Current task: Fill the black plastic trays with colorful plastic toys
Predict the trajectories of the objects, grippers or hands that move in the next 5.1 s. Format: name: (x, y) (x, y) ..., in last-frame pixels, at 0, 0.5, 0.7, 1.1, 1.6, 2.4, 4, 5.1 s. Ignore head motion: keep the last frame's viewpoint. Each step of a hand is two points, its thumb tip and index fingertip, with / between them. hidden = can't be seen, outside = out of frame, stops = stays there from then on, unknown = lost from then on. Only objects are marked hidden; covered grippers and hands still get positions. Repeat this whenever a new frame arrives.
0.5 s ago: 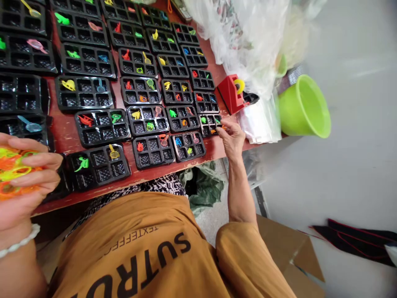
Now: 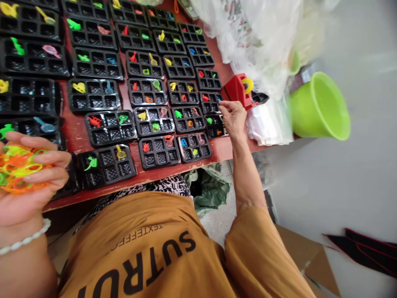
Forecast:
large handful of colorful plastic rings: hidden (8, 167) (11, 168) outside outside outside (62, 157) (98, 154)
red-orange plastic ring: hidden hidden hidden (169, 136) (169, 138) (162, 158) stops
right hand: (220, 106)/(218, 104) (214, 104)/(213, 103) (178, 127)/(176, 128) (167, 135)/(165, 134) (166, 135)/(166, 138) (157, 124)/(159, 126) (213, 83)/(212, 77) (103, 174)/(89, 178)

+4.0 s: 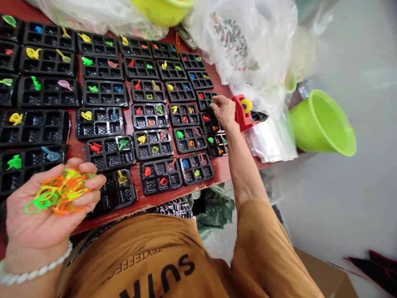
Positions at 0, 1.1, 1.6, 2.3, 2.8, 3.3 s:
large handful of colorful plastic rings: (61, 192) (97, 184) (94, 179) (91, 175) (51, 182) (38, 186)
small bunch of plastic rings: hidden hidden hidden (117, 182) (126, 192) (214, 155)
left hand: (66, 175)/(69, 163) (103, 172)/(111, 165) (107, 156)/(111, 160) (81, 147)/(81, 145) (47, 144)/(48, 150) (40, 156)/(40, 159)
right hand: (211, 104)/(211, 99) (101, 209)/(86, 212) unknown

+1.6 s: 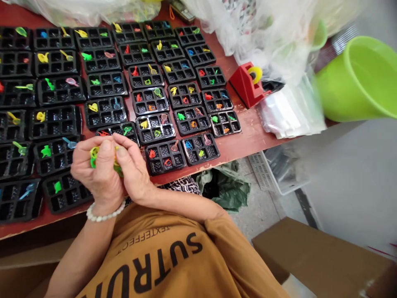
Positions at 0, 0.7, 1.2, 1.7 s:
large handful of colorful plastic rings: (104, 157) (100, 152) (70, 158) (63, 164)
small bunch of plastic rings: hidden (125, 161) (132, 168) (214, 129)
left hand: (112, 137)/(117, 141) (88, 129)/(87, 126) (63, 128)/(63, 131) (61, 140)/(60, 141)

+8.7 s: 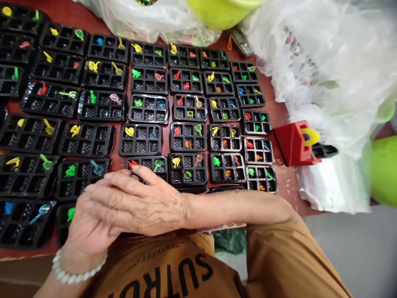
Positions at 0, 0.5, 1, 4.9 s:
right hand: (133, 230)/(82, 273) (115, 222)/(108, 218) (87, 182)/(92, 198) (147, 54)/(147, 46)

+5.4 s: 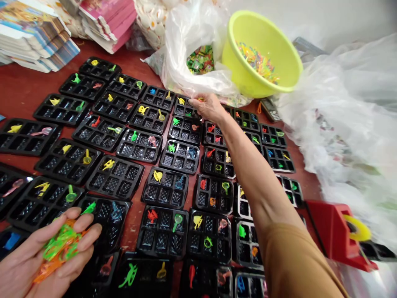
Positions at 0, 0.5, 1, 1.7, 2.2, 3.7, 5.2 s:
large handful of colorful plastic rings: hidden (46, 266) (24, 294) outside outside outside outside
small bunch of orange and green rings: (200, 99) (189, 121) (198, 127) hidden hidden (154, 250) (185, 265)
right hand: (189, 102)/(190, 105) (176, 124)/(183, 128) (182, 128)/(183, 133) (173, 150)/(178, 152) (153, 181)/(158, 186) (124, 258)/(157, 240) (150, 268)/(175, 238)

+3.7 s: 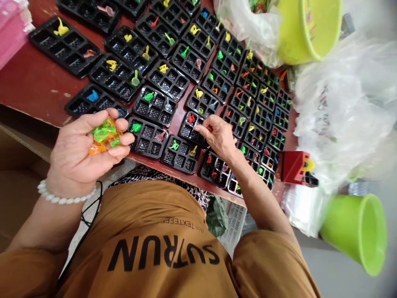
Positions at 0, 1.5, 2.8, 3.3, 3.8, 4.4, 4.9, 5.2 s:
large handful of colorful plastic rings: (104, 136) (95, 133) (93, 137) (88, 136) (82, 131) (61, 126) stops
small bunch of orange and green rings: (209, 129) (236, 131) hidden hidden (189, 147) (155, 129) (158, 105) (157, 105)
yellow-green plastic ring: hidden hidden hidden hidden (182, 135) (141, 142) stops
left hand: (106, 116)/(112, 114) (98, 106)/(101, 112) (96, 115)/(98, 115) (91, 112)/(92, 113) (81, 107)/(80, 108) (59, 104)/(54, 100) (55, 103)/(51, 98) (56, 102)/(53, 97)
right hand: (194, 124)/(205, 131) (218, 125)/(223, 127) (198, 134)/(198, 135) (177, 159)/(179, 159) (175, 134)/(172, 129) (137, 134)/(137, 132) (150, 108)/(143, 101) (153, 111)/(144, 99)

